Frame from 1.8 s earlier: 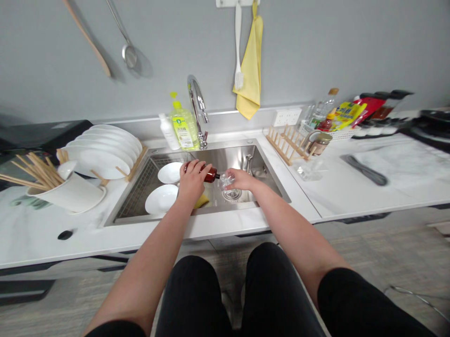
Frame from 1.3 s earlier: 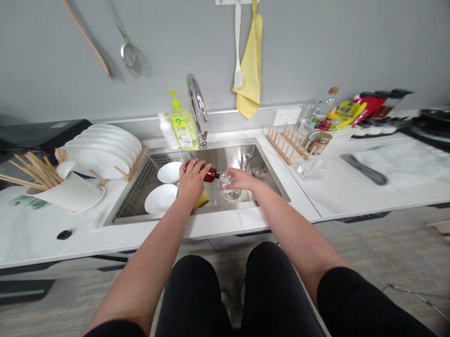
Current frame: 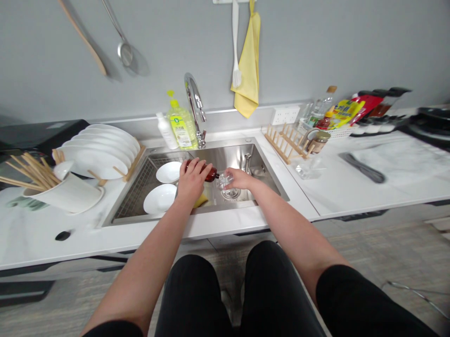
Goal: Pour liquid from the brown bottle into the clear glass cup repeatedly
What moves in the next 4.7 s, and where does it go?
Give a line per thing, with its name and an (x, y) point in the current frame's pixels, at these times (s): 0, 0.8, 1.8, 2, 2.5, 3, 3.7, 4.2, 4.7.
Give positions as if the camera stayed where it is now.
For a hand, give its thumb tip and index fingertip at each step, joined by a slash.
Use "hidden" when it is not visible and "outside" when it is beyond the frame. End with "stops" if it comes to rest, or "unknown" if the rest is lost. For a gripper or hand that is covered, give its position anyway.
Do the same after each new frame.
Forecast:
brown bottle with white label: (202, 171) (203, 172) (205, 172) (205, 171) (206, 165) (210, 162) (213, 157) (214, 155) (209, 156)
left hand: (202, 177)/(213, 165) (203, 177)/(215, 166) (205, 178)/(216, 168) (205, 176)/(216, 167) (206, 169)/(219, 162) (211, 166)/(222, 160) (213, 163)/(226, 157) (216, 161)/(229, 157) (208, 162)/(223, 153)

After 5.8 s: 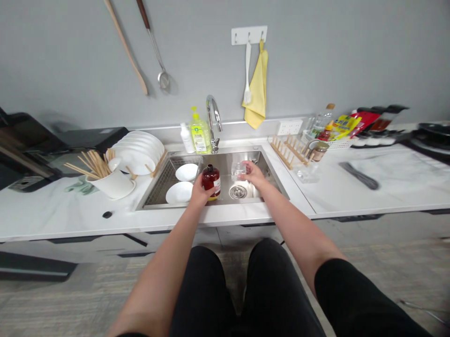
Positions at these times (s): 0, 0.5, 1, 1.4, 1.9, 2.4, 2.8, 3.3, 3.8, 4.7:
brown bottle with white label: (211, 182) (211, 182) (206, 192) (201, 203) (203, 207) stops
small clear glass container: (239, 171) (275, 182) (287, 202) (273, 204) (272, 204) (272, 204) (271, 204) (274, 208) (276, 254) (258, 283)
white pump top with tube: hidden hidden hidden hidden hidden hidden hidden (120, 208) (207, 260) (232, 280)
right hand: (237, 177)/(241, 165) (274, 191)/(277, 175) (287, 212)/(288, 194) (275, 217)/(273, 197) (273, 216)/(270, 194) (272, 217)/(271, 194) (272, 216)/(271, 195) (274, 220)/(273, 198) (275, 273)/(279, 237) (254, 305)/(258, 264)

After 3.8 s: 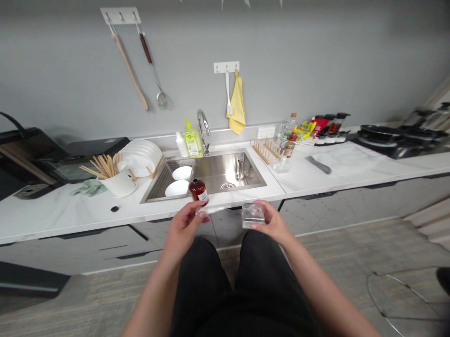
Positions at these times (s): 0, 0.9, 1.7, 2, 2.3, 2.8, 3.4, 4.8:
small clear glass container: (252, 215) (241, 234) (236, 239) (237, 239) (238, 239) (239, 242) (237, 243) (246, 229)
white pump top with tube: (202, 214) (221, 223) (230, 235) (233, 236) (234, 237) (233, 238) (232, 240) (244, 222)
left hand: (203, 212)/(203, 205) (220, 224)/(218, 221) (233, 241)/(239, 230) (233, 240)/(241, 222) (235, 241)/(239, 219) (234, 243)/(239, 240) (233, 246)/(236, 235) (236, 235)/(238, 222)
right hand: (251, 227)/(254, 205) (238, 248)/(239, 222) (231, 255)/(234, 229) (232, 255)/(234, 229) (232, 254)/(234, 228) (233, 256)/(234, 230) (232, 257)/(233, 231) (246, 243)/(246, 218)

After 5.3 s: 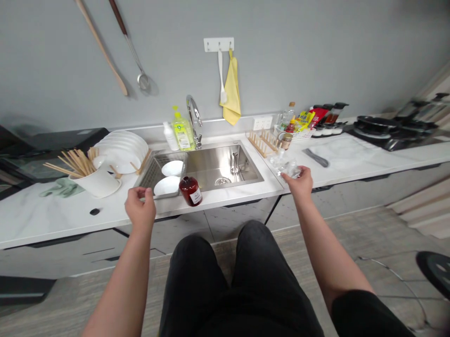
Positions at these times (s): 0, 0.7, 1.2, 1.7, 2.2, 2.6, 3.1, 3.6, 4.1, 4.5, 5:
brown bottle with white label: (191, 191) (191, 191) (191, 191) (191, 191) (191, 191) (191, 191) (191, 191) (205, 189) (208, 188) stops
black bottle cap: (94, 212) (94, 212) (94, 212) (94, 212) (94, 212) (96, 208) (171, 177) (199, 176) (205, 176) stops
white pump top with tube: (295, 170) (288, 164) stops
left hand: (149, 190)/(146, 191) (156, 192)/(156, 190) (156, 193)/(156, 190) (159, 192)/(159, 191) (102, 209)/(88, 210) (107, 207)/(101, 207) (176, 179)/(170, 176) (198, 179)/(196, 176) (205, 178)/(203, 177) (196, 172)/(199, 169) (201, 175)/(200, 170)
right hand: (282, 174)/(297, 169) (278, 169)/(295, 166) (280, 172)/(294, 168) (230, 182)/(233, 184) (230, 183)/(235, 186) (232, 182)/(236, 186) (196, 203)/(200, 171) (199, 199)/(201, 178) stops

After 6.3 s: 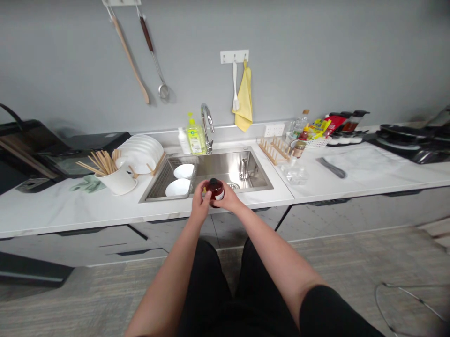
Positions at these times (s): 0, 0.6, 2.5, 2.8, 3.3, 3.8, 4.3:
brown bottle with white label: (215, 191) hidden (319, 175) (319, 175) (324, 176) (242, 189) (236, 190)
black bottle cap: (213, 183) hidden (327, 165) (327, 165) (332, 164) (244, 178) (236, 180)
left hand: (211, 191)/(208, 183) (209, 196)/(208, 195) (201, 190)/(200, 191) (200, 190)/(200, 190) stops

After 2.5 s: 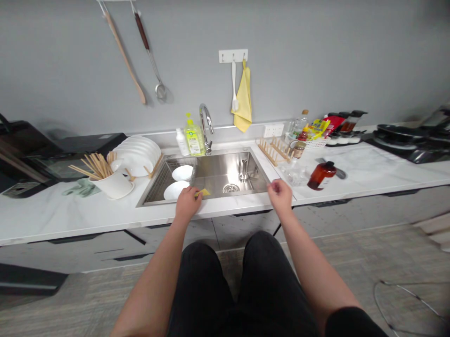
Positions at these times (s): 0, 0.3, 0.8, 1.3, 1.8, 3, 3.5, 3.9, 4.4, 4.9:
brown bottle with white label: (321, 176) (321, 176) (326, 176) (244, 191) (237, 192) stops
black bottle cap: (330, 165) (330, 165) (335, 164) (246, 180) (237, 182) stops
left hand: (201, 192)/(200, 192) (200, 192)/(200, 192) (199, 192)/(199, 192) (198, 194)/(198, 191) (198, 195)/(199, 190) (238, 181)/(236, 180) (231, 178)/(234, 180) (223, 177)/(232, 178) (240, 179)/(233, 180) (214, 172)/(213, 171)
right hand: (270, 186)/(271, 186) (319, 183)/(342, 177) (314, 187)/(331, 181) (241, 204)/(247, 186) (231, 205)/(238, 180) (230, 205)/(229, 188) (229, 205)/(229, 183) (230, 205)/(229, 183) (230, 205)/(229, 186) (229, 205)/(230, 188)

